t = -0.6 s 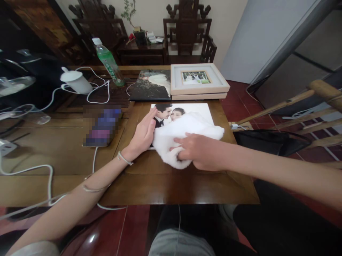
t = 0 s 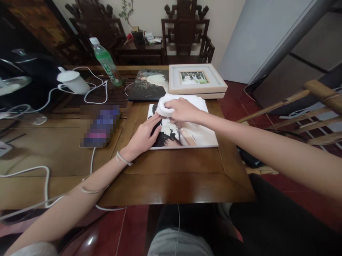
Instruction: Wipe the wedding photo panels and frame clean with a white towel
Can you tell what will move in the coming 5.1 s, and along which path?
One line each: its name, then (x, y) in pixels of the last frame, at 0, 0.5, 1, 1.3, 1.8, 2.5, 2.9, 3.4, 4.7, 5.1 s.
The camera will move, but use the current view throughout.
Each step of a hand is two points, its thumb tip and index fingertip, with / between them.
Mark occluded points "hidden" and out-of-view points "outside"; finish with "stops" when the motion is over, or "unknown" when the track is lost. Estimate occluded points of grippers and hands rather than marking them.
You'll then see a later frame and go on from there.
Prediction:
white towel: (182, 105) (181, 102) (196, 103) (170, 101) (182, 102) (216, 139) (209, 112) (210, 108) (217, 125) (215, 137)
right hand: (171, 116)/(169, 117) (179, 111)/(177, 113) (190, 108)/(186, 110) (164, 107)/(160, 111) (178, 112)/(174, 114) (219, 157)/(207, 161) (214, 125)/(205, 128) (213, 121)/(202, 123) (220, 143)/(208, 144) (218, 154)/(205, 159)

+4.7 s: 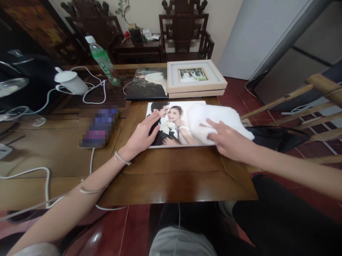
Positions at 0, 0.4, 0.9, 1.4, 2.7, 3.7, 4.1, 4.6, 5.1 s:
white towel: (216, 123) (215, 135) (202, 99) (215, 134) (213, 137) (196, 103) (201, 139) (192, 114) (194, 117)
right hand: (220, 141)/(208, 142) (218, 152)/(206, 157) (208, 109)/(199, 111) (218, 154)/(205, 156) (218, 159)/(204, 163) (195, 116)/(185, 117) (204, 161)/(189, 163) (191, 127)/(180, 129) (193, 133)/(182, 134)

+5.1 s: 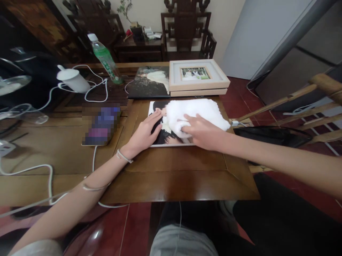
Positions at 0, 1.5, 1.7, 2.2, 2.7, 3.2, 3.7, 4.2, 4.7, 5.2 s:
white towel: (196, 117) (197, 133) (194, 122) (190, 111) (195, 125) (183, 112) (191, 129) (173, 102) (187, 98) (218, 130)
left hand: (163, 125)/(165, 114) (162, 125)/(165, 114) (163, 125)/(166, 114) (163, 125)/(166, 114) (163, 125)/(166, 114) (153, 116)/(157, 105) (162, 120)/(162, 111) (164, 125)/(167, 119) stops
right hand: (195, 132)/(183, 134) (198, 152)/(182, 154) (195, 137)/(182, 139) (188, 128)/(174, 127) (196, 140)/(181, 143) (174, 130)/(163, 125) (198, 141)/(188, 148) (169, 112)/(160, 114) (183, 105)/(179, 108) (221, 150)/(210, 153)

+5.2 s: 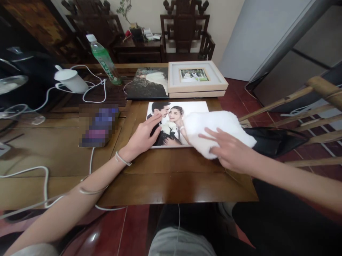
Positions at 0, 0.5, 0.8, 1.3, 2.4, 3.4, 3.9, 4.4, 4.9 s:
white towel: (216, 132) (210, 110) (210, 102) (216, 138) (216, 142) (216, 140) (203, 108) (205, 124) (198, 124)
right hand: (219, 152)/(209, 154) (217, 124)/(207, 127) (215, 116)/(205, 118) (225, 159)/(220, 170) (224, 164)/(209, 169) (221, 163)/(207, 166) (207, 121)/(197, 123) (206, 143)/(194, 143) (200, 140)/(188, 142)

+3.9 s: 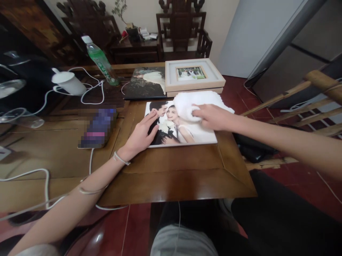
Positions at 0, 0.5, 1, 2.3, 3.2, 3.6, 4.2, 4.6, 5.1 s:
white towel: (200, 105) (203, 122) (196, 121) (187, 106) (189, 119) (178, 109) (187, 115) (176, 99) (176, 99)
left hand: (160, 125)/(161, 114) (159, 125)/(161, 114) (159, 125)/(162, 114) (158, 125)/(162, 113) (157, 124)/(161, 114) (156, 122)/(159, 105) (160, 123)/(161, 112) (160, 125)/(164, 115) (160, 125)/(163, 115)
right hand: (205, 118)/(196, 121) (205, 141)/(192, 141) (198, 138)/(187, 140) (184, 121)/(176, 121) (189, 134)/(179, 136) (175, 130)/(163, 127) (195, 130)/(189, 135) (167, 111)/(161, 111) (174, 108)/(170, 112)

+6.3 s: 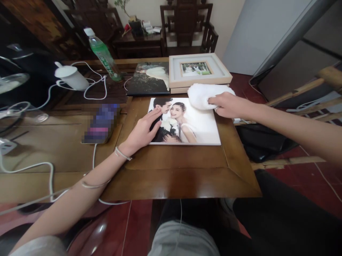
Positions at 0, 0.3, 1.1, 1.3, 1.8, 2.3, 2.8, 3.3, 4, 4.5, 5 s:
white towel: (209, 95) (216, 106) (208, 103) (203, 94) (216, 130) (203, 106) (200, 116) (197, 120) (198, 113) (196, 128) (186, 98)
right hand: (219, 108)/(208, 111) (219, 122)/(208, 124) (214, 117)/(206, 119) (210, 104)/(204, 106) (220, 151)/(207, 154) (202, 120)/(194, 122) (197, 136)/(185, 134) (196, 138)/(184, 139) (195, 130)/(185, 131) (193, 145)/(181, 147) (181, 112)/(172, 112)

